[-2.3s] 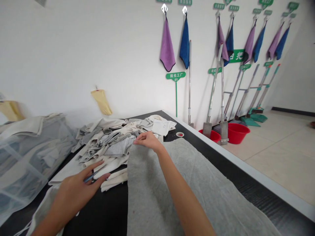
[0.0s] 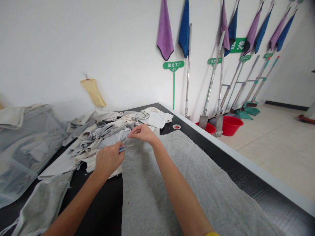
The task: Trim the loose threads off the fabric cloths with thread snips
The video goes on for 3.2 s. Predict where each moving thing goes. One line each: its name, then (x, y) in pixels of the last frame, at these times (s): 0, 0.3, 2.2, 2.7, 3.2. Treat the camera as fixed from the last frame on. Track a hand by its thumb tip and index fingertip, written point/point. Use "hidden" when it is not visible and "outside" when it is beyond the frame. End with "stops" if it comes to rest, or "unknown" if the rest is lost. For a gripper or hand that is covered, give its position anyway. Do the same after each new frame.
large gray fabric cloth: (173, 186) (173, 186) (171, 178) stops
blue thread snips: (125, 148) (117, 144) hidden hidden (108, 162)

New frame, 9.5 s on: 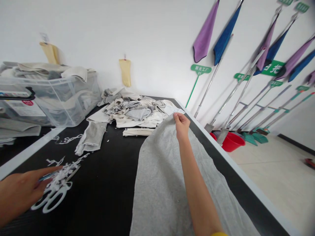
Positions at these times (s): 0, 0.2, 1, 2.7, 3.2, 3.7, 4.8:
blue thread snips: hidden (93, 156) (138, 137) hidden hidden hidden (109, 198)
right hand: (175, 114)/(174, 114) (175, 113)/(175, 114) (175, 114)/(174, 115) (177, 114)/(176, 115) (176, 114)/(174, 115) (170, 118)/(170, 118) (148, 168)/(148, 170)

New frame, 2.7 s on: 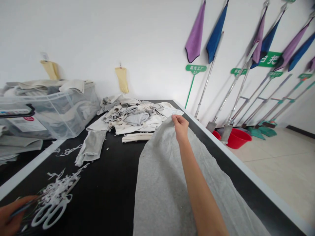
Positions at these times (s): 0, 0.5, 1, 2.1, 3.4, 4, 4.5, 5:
right hand: (173, 116)/(171, 116) (171, 116)/(170, 117) (166, 120)/(166, 120) (148, 173)/(148, 175) (98, 171)/(94, 169) (147, 178)/(148, 180) (142, 158)/(144, 163) (46, 191)/(38, 200)

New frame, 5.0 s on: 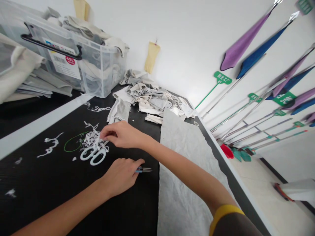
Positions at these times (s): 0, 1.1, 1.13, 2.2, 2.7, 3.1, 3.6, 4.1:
blue thread snips: (143, 170) (143, 171) (143, 171) (143, 170) (144, 171) (144, 171) (144, 171) (160, 152)
left hand: (136, 169)/(144, 162) (137, 169)/(145, 163) (137, 169)/(145, 162) (137, 169)/(145, 162) (137, 169)/(145, 163) (137, 169)/(145, 163) (140, 168)/(146, 163) (166, 160)/(161, 162)
right hand: (107, 137)/(102, 141) (159, 158)/(158, 158) (159, 157)/(158, 158) (167, 154)/(166, 157) (162, 157)/(160, 160) (168, 152)/(166, 155) stops

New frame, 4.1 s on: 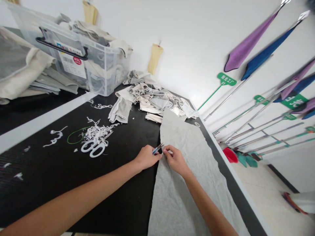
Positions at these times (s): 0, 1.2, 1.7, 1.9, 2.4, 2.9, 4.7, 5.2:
large gray fabric cloth: (187, 167) (178, 157) (178, 157) (178, 157) (178, 157) (178, 157) (175, 167) (170, 157)
right hand: (164, 150)/(163, 154) (105, 118)/(105, 123) (53, 131)/(53, 135) (93, 129)/(71, 130) (160, 188)/(162, 185) (156, 178)/(155, 171) (167, 158)/(166, 162) (64, 120)/(72, 124)

